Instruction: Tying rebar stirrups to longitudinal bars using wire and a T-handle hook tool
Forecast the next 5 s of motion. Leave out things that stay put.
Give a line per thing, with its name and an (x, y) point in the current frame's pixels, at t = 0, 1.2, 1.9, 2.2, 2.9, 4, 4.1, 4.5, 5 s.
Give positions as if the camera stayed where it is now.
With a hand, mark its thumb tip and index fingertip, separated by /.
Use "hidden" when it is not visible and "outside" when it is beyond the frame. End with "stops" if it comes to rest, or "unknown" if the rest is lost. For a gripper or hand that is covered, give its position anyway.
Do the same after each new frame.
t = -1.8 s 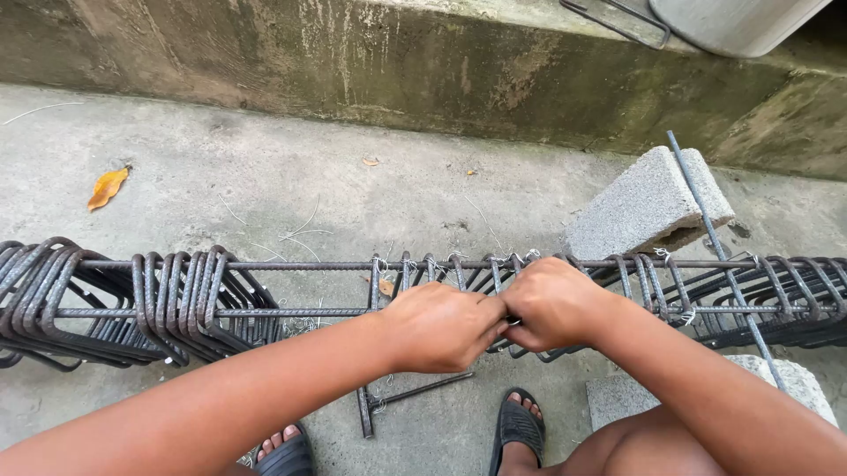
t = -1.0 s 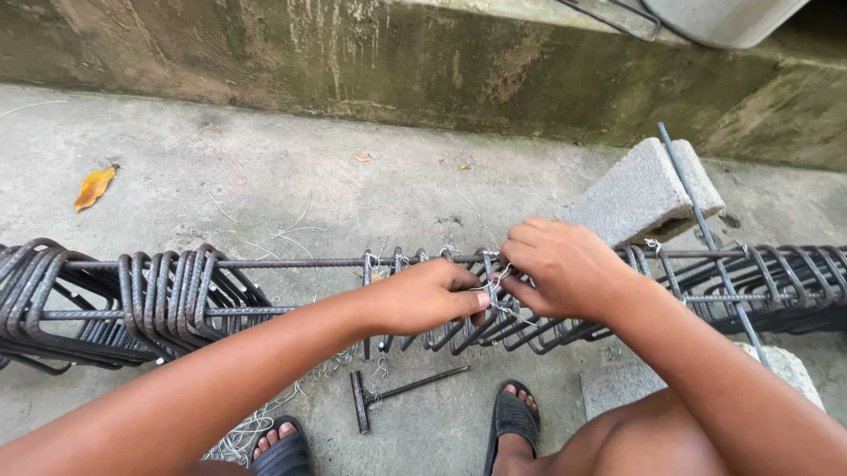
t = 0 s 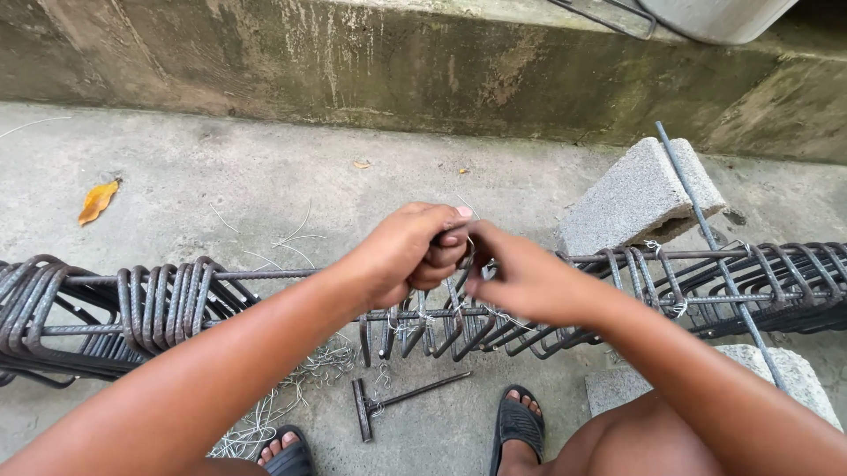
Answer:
short piece of tie wire: (468, 254) (471, 267) (467, 259) (365, 258) (368, 295) (366, 299) (365, 300) (362, 301) (368, 306)
left hand: (459, 218)/(440, 236) (467, 233)/(471, 271) (455, 245)/(459, 241) (342, 253)/(336, 261) (357, 298)/(361, 297) (356, 305)/(362, 302) (355, 310)/(364, 305) (349, 313)/(355, 309) (364, 325)/(368, 322)
right hand: (473, 286)/(456, 249) (476, 266)/(472, 283) (499, 244)/(482, 269) (503, 295)/(491, 305) (474, 317)/(472, 317) (382, 324)/(382, 313) (379, 319)/(379, 309) (375, 314)/(372, 299) (374, 308)/(370, 295)

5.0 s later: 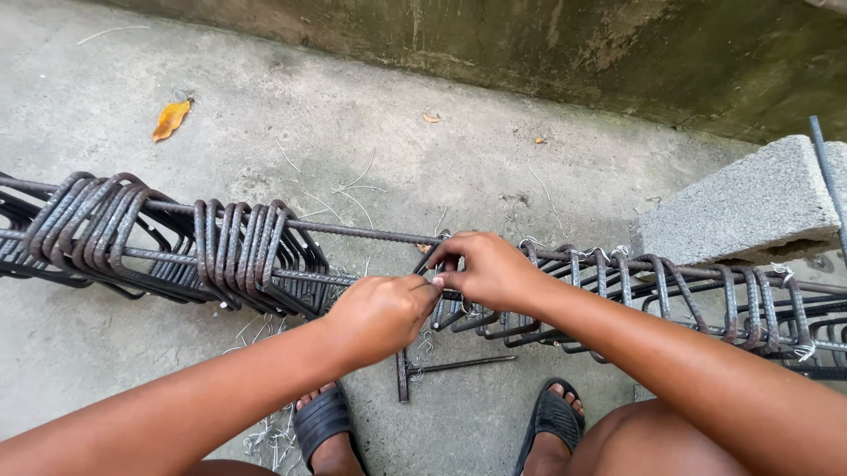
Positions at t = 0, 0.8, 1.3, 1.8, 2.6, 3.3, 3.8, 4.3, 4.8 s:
T-handle steel hook tool: (449, 366) (449, 366) (449, 366) (450, 370) (417, 397) (416, 402) (422, 382) (415, 382) (408, 383)
left hand: (429, 300)/(432, 296) (423, 299)/(436, 281) (425, 295)/(430, 278) (427, 285)/(434, 270) (420, 283)/(423, 279) (413, 283)/(421, 273) (416, 283)/(421, 272) (410, 286)/(419, 279) (408, 275)/(381, 260)
right hand: (439, 282)/(436, 267) (443, 427)/(442, 411) (421, 358)/(421, 360) (451, 372)/(449, 360) (412, 393)/(424, 415) (406, 395)/(416, 415) (423, 380)/(424, 370) (416, 376)/(419, 374) (412, 383)/(414, 390)

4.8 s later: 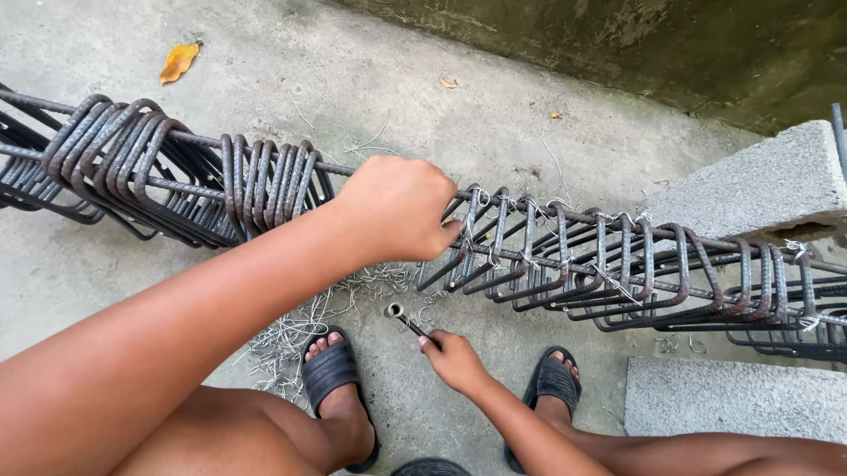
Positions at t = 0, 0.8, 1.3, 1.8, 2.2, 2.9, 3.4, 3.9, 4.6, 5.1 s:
T-handle steel hook tool: (429, 338) (419, 337) (424, 333) (499, 389) (769, 336) (603, 242) (623, 243) (620, 210) (498, 93) (354, 113)
left hand: (448, 226)/(420, 211) (385, 316)/(379, 311) (404, 329)/(393, 319) (391, 305)/(378, 298) (456, 230)/(464, 195) (449, 227)/(445, 229) (466, 246)/(461, 231) (472, 238)/(469, 233) (473, 242)/(464, 240) (479, 238)/(483, 230)
right hand: (425, 343)/(426, 351) (411, 338)/(416, 340) (418, 340)/(423, 343) (488, 403)/(491, 397) (710, 381)/(683, 280) (726, 340)/(612, 308) (782, 286)/(659, 288) (786, 164)/(703, 210) outside/(532, 35) (271, 54)/(320, 133)

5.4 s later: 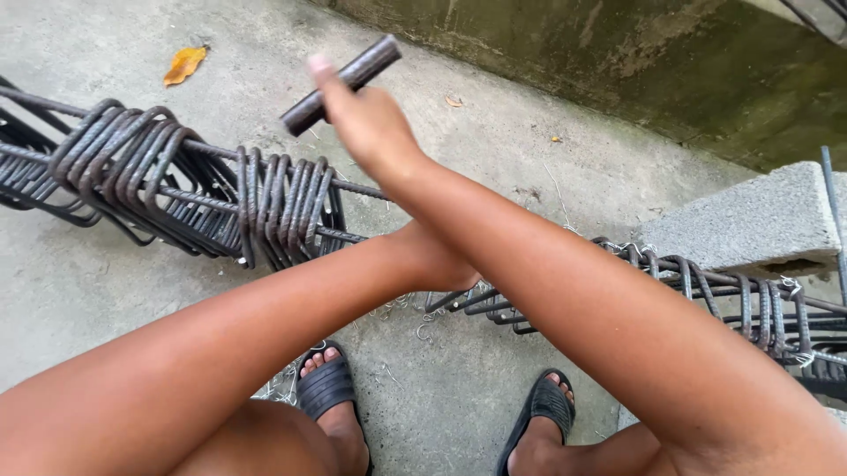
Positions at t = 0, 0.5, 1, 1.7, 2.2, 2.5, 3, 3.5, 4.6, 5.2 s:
T-handle steel hook tool: (377, 139) (307, 257) (278, 347) (417, 365) (480, 383) (529, 388) (555, 319) (545, 330) (588, 297) (515, 405)
short piece of tie wire: hidden hidden (477, 289) (508, 286) (510, 282) (509, 284) (506, 278) (498, 270) (510, 285) (518, 294)
left hand: (483, 281)/(462, 288) (454, 316)/(439, 323) (462, 400)/(453, 407) (488, 288)/(476, 283) (486, 287)/(478, 274) (491, 281)/(485, 268) (484, 282)/(487, 264) (487, 284)/(490, 251) (487, 281)/(488, 256) (497, 284)/(490, 270)
right hand: (308, 66)/(324, 126) (257, 247)/(314, 261) (260, 320)/(292, 354) (412, 454)/(380, 414) (478, 471)/(470, 446) (551, 456)/(552, 412) (603, 337)/(601, 331) (590, 351)/(588, 354) (669, 285)/(662, 292) (541, 422)/(487, 427)

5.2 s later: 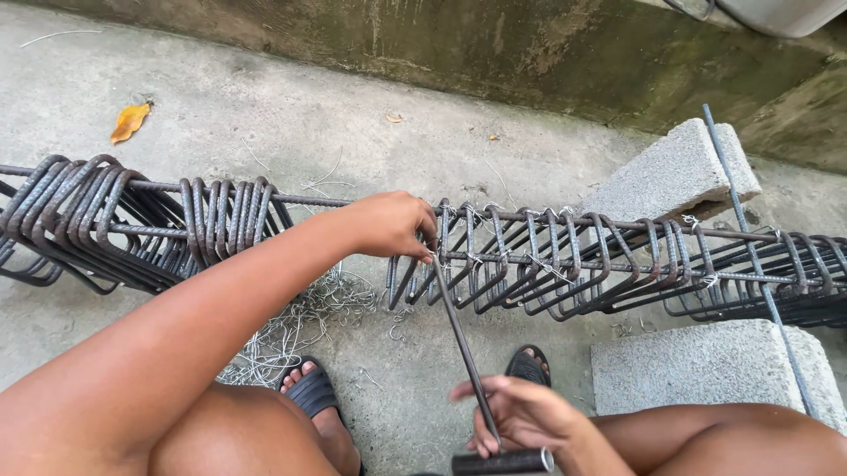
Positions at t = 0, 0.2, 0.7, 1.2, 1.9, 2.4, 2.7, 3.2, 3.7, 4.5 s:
T-handle steel hook tool: (471, 370) (433, 381) (478, 340) (470, 308) (468, 295) (474, 288) (472, 287) (489, 266) (526, 258) (467, 282)
left hand: (432, 262)/(426, 252) (422, 264)/(434, 237) (406, 260)/(384, 257) (413, 258)/(400, 268) (421, 270)/(395, 265) (425, 271)/(398, 264) (422, 271)/(398, 265) (421, 267)/(392, 273) (422, 265)/(393, 269) (435, 238)/(402, 269)
right hand: (495, 379)/(451, 396) (440, 403)/(449, 431) (490, 372)/(485, 353) (478, 326)/(481, 307) (479, 324)/(483, 302) (487, 314)/(495, 297) (485, 317)/(491, 302) (494, 303)/(483, 297) (510, 294)/(488, 293) (470, 303)/(467, 318)

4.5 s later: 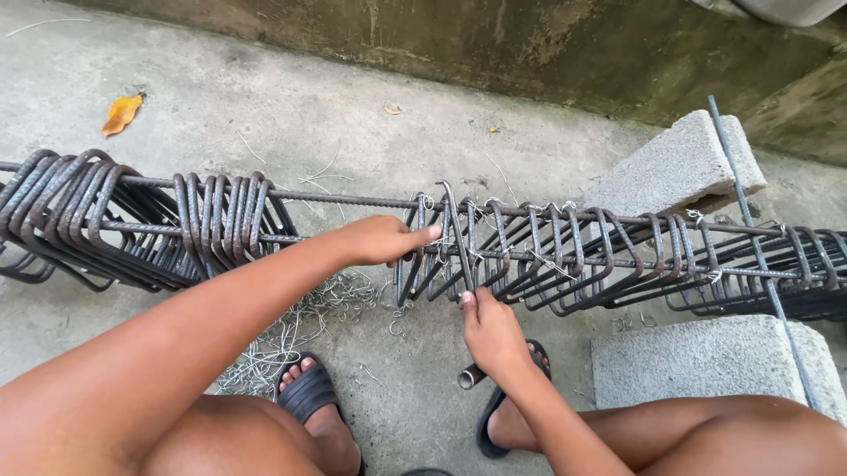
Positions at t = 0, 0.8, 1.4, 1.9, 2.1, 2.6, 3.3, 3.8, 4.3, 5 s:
T-handle steel hook tool: (467, 275) (491, 290) (584, 173) (550, 205) (537, 216) (541, 268) (533, 270) (527, 275) (506, 284) (506, 294)
left hand: (435, 231)/(401, 263) (444, 234)/(412, 258) (453, 231)/(415, 258) (458, 237)/(418, 260) (457, 233)/(417, 263) (446, 238)/(416, 268) stops
right hand: (470, 296)/(467, 312) (494, 325)/(496, 284) (557, 164)/(532, 196) (591, 208)/(559, 233) (559, 224)/(538, 247) (567, 283)/(524, 268) (541, 330)/(532, 301) (535, 325)/(538, 292) (520, 331)/(517, 300) (522, 344)/(520, 308)

